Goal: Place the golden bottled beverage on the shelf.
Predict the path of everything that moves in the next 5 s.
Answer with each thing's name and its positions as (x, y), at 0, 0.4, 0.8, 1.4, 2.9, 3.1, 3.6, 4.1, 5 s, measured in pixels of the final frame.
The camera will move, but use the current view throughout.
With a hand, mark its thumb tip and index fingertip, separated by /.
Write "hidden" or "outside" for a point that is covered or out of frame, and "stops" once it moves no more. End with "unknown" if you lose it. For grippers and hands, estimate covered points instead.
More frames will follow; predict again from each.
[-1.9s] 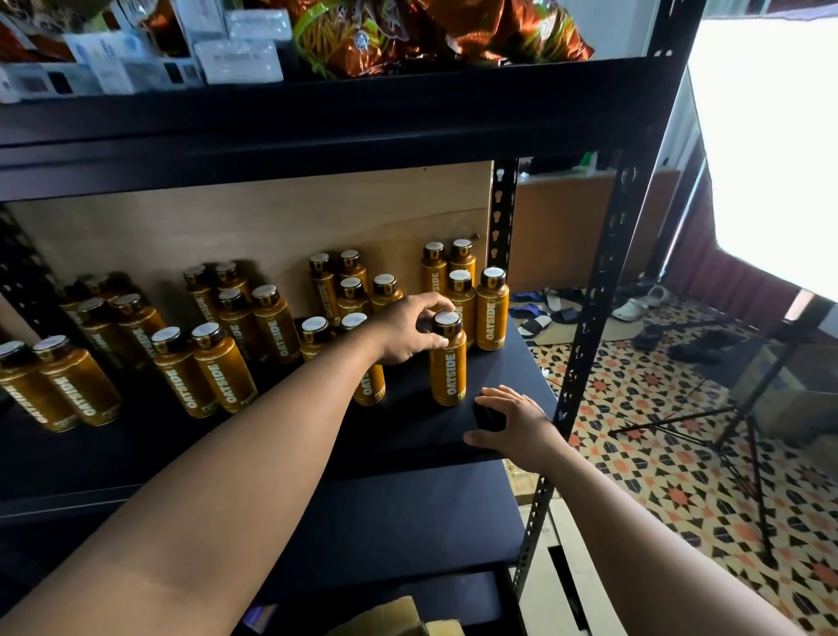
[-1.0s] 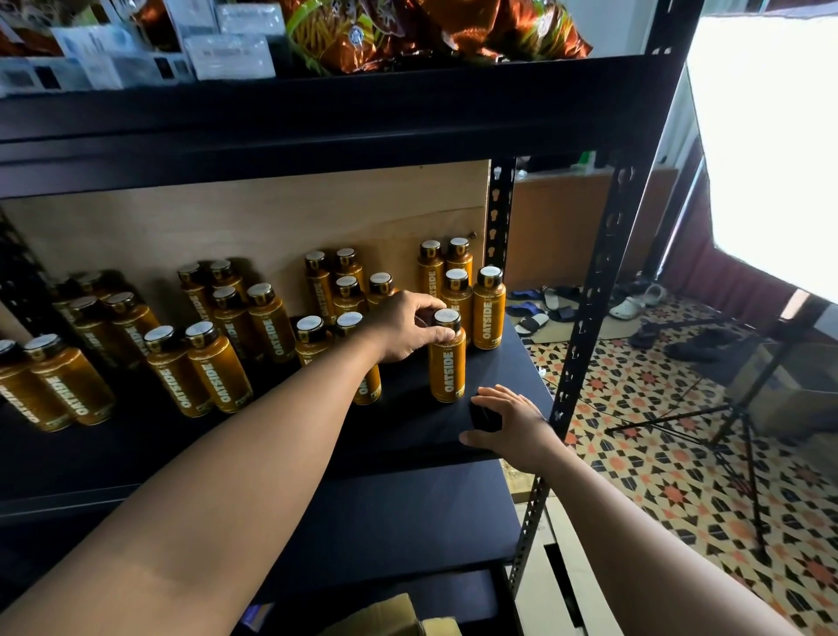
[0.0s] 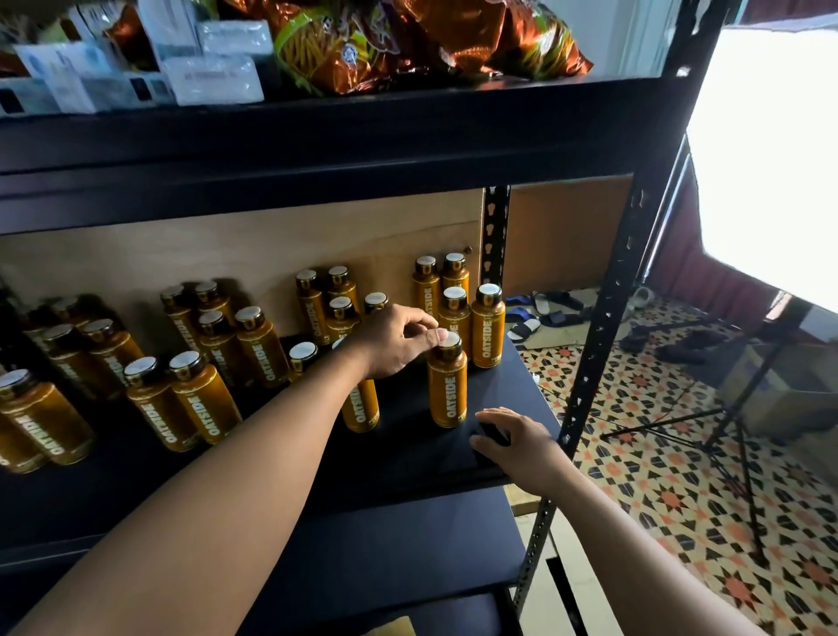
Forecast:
golden Oatside bottle: (454, 317) (454, 317) (454, 317) (438, 321) (431, 326) (431, 326) (432, 326) (431, 326) (420, 331)
golden Oatside bottle: (487, 328) (487, 328) (485, 328) (470, 323) (464, 325) (464, 325) (465, 325) (465, 325) (460, 313)
left hand: (446, 329)/(439, 325) (443, 302)/(441, 297) (456, 305)/(455, 278) (435, 306)/(442, 279) (432, 306)/(431, 285) (433, 306)/(433, 286) (435, 307)/(433, 287) (434, 308)/(433, 286) (395, 288)/(390, 278)
right hand: (472, 436)/(475, 414) (487, 308)/(489, 295) (484, 297)/(490, 271) (464, 297)/(472, 270) (460, 301)/(458, 283) (462, 302)/(457, 285) (463, 299)/(465, 279) (461, 302)/(467, 276) (454, 284)/(450, 270)

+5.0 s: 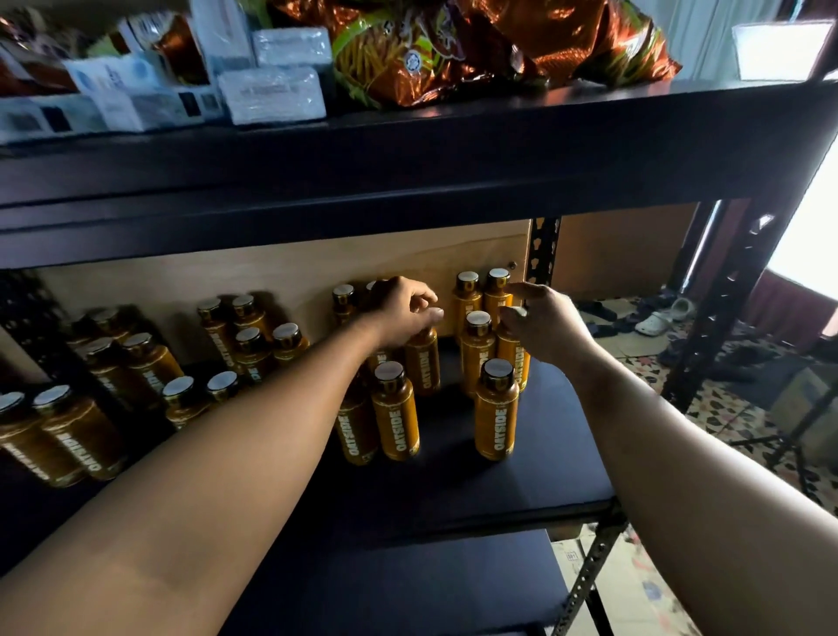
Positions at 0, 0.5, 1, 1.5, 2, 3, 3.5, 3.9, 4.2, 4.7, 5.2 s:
golden Oatside bottle: (380, 329) (380, 329) (371, 349) (336, 355) (326, 363) (314, 376) (317, 377) (317, 376) (316, 375) (312, 377) (272, 381)
golden Oatside bottle: (423, 359) (423, 359) (412, 350) (378, 352) (371, 353) (364, 358) (367, 357) (366, 355) (366, 354) (364, 355) (355, 360)
left hand: (439, 309)/(431, 297) (385, 319)/(382, 297) (363, 330)/(381, 318) (337, 339)/(353, 326) (342, 337)/(348, 322) (344, 341)/(343, 323) (345, 340)/(344, 321) (344, 340)/(344, 319) (342, 339)/(342, 316) stops
right hand: (502, 306)/(498, 290) (424, 303)/(422, 278) (409, 331)/(409, 310) (378, 338)/(384, 330) (372, 341)/(374, 325) (362, 346)/(368, 325) (366, 343)/(369, 323) (364, 343)/(367, 324) (362, 343)/(365, 322) (361, 342)/(363, 323) (378, 319)/(379, 314)

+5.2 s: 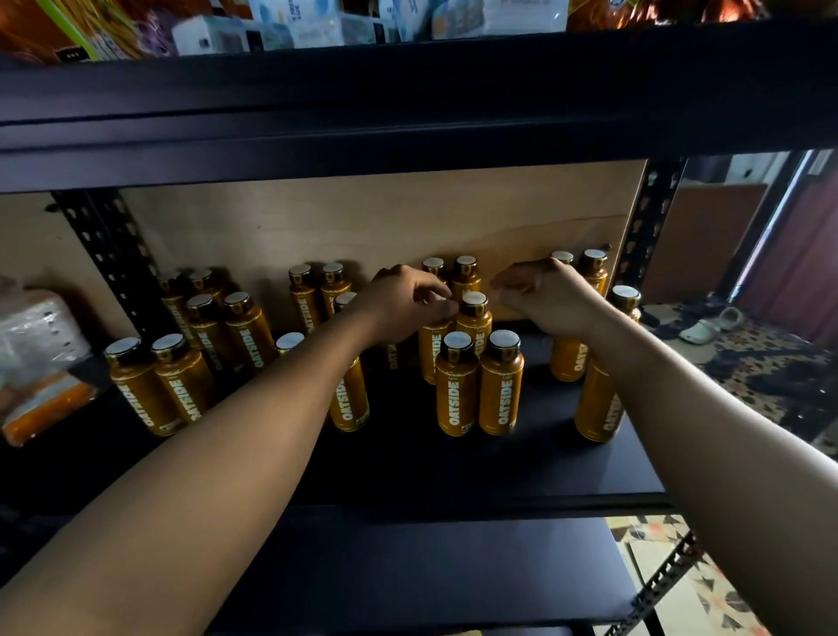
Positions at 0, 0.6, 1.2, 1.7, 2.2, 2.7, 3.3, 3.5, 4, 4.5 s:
golden Oatside bottle: (457, 387) (448, 391) (436, 399) (438, 399) (439, 399) (438, 398) (435, 409) stops
golden Oatside bottle: (500, 386) (491, 389) (480, 396) (481, 397) (482, 396) (483, 398) (496, 358) stops
golden Oatside bottle: (397, 355) (397, 355) (397, 355) (397, 355) (397, 355) (397, 355) (397, 355) (397, 355) (397, 355) (327, 318)
left hand: (456, 299)/(449, 288) (457, 357)/(458, 327) (441, 363)/(444, 333) (444, 364)/(444, 334) (446, 364)/(447, 333) (443, 362)/(446, 333) (429, 338)/(426, 318) (383, 309)/(387, 297) (348, 306)/(349, 286) (343, 316)/(355, 291)
right hand: (493, 287)/(490, 284) (486, 363)/(483, 332) (476, 369)/(472, 337) (478, 369)/(469, 345) (479, 370)/(474, 348) (478, 371)/(473, 344) (462, 338)/(465, 312) (425, 307)/(428, 288) (367, 298)/(371, 271) (373, 311)/(372, 291)

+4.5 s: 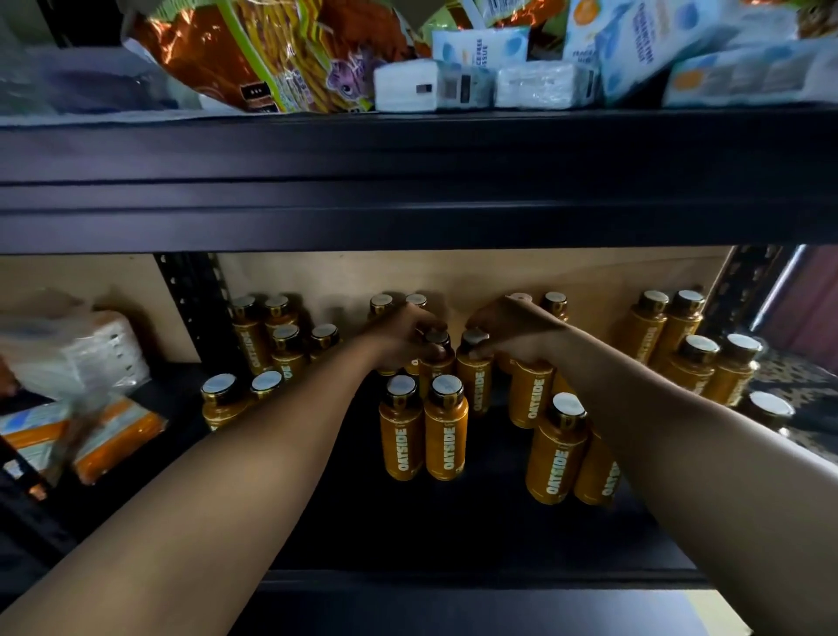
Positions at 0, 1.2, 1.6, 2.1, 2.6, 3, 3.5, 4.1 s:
golden Oatside bottle: (436, 359) (377, 381) (377, 381) (376, 382) (375, 381) (367, 380) stops
golden Oatside bottle: (474, 372) (410, 363) (412, 363) (412, 365) (415, 363) stops
golden Oatside bottle: (402, 430) (402, 430) (402, 430) (402, 430) (402, 430) (402, 430) (396, 442) (371, 455)
golden Oatside bottle: (445, 430) (445, 430) (445, 430) (445, 430) (445, 430) (445, 430) (446, 429) (421, 440)
left hand: (442, 356)/(449, 328) (379, 356)/(390, 332) (378, 355)/(388, 330) (380, 355)/(387, 325) (382, 356)/(387, 323) (399, 343)/(398, 329) (406, 399)/(412, 373) (379, 411)/(382, 378)
right hand: (472, 351)/(465, 328) (415, 355)/(411, 337) (414, 355)/(409, 338) (413, 354)/(409, 333) (413, 354)/(410, 330) (415, 343)/(425, 322) (436, 409)/(433, 371) (412, 417)/(417, 376)

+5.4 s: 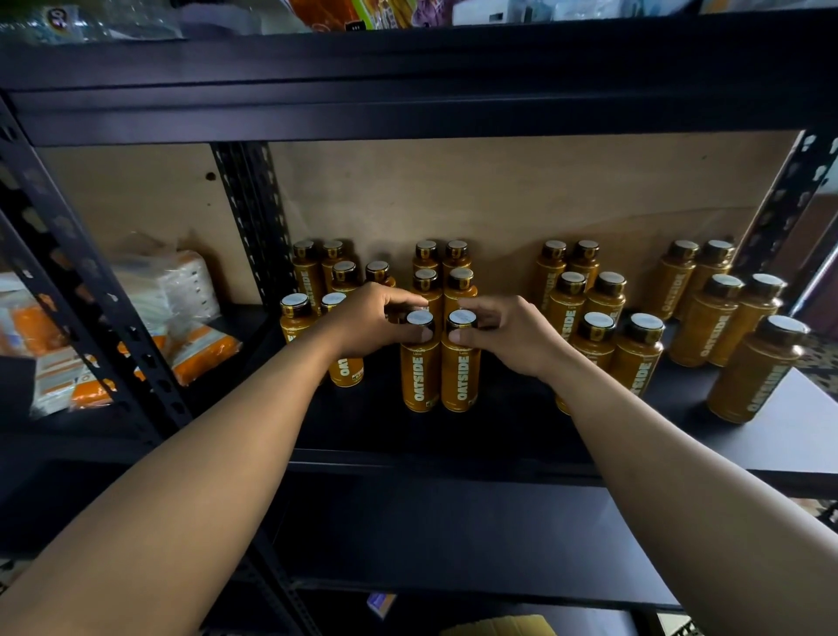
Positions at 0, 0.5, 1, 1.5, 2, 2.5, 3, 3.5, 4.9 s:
golden Oatside bottle: (460, 365) (459, 364) (458, 361) (456, 359) (416, 352) stops
golden Oatside bottle: (299, 317) (299, 317) (299, 317) (299, 317) (299, 317) (301, 342) (289, 350) (273, 364) (276, 361)
golden Oatside bottle: (343, 349) (343, 349) (343, 349) (343, 349) (343, 349) (329, 339) (321, 348) (309, 362) (312, 360)
left hand: (429, 328)/(429, 297) (425, 334)/(429, 303) (427, 336)/(429, 304) (426, 315)/(423, 296) (317, 290)/(321, 282) (298, 315)/(310, 300) (286, 317)/(300, 298) (269, 331)/(284, 313) (268, 327)/(280, 304)
right hand: (454, 333)/(455, 302) (455, 335)/(455, 303) (453, 336)/(457, 300) (453, 325)/(454, 299) (391, 282)/(392, 259) (325, 316)/(326, 294) (314, 326)/(322, 310) (297, 339)/(305, 313) (300, 332)/(308, 301)

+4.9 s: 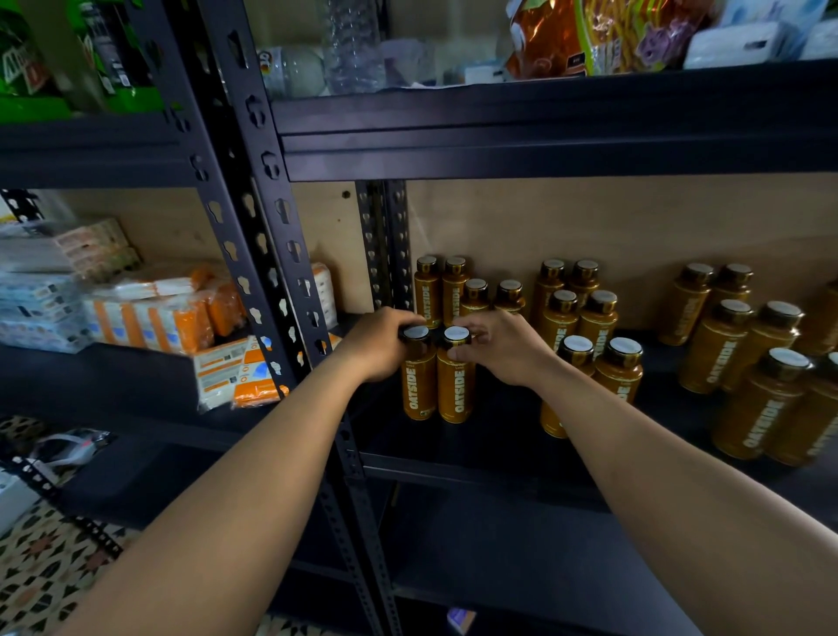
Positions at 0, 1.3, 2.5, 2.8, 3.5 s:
golden Oatside bottle: (475, 298) (475, 298) (462, 316) (443, 319) (431, 319)
golden Oatside bottle: (509, 296) (509, 296) (494, 326) (477, 326) (464, 318)
left hand: (426, 345)/(431, 323) (446, 295)/(445, 277) (466, 304)/(460, 275) (447, 306)/(443, 283) (438, 303)/(433, 279)
right hand: (451, 351)/(452, 319) (465, 302)/(471, 282) (494, 303)/(494, 283) (475, 307)/(475, 287) (461, 307)/(462, 288)

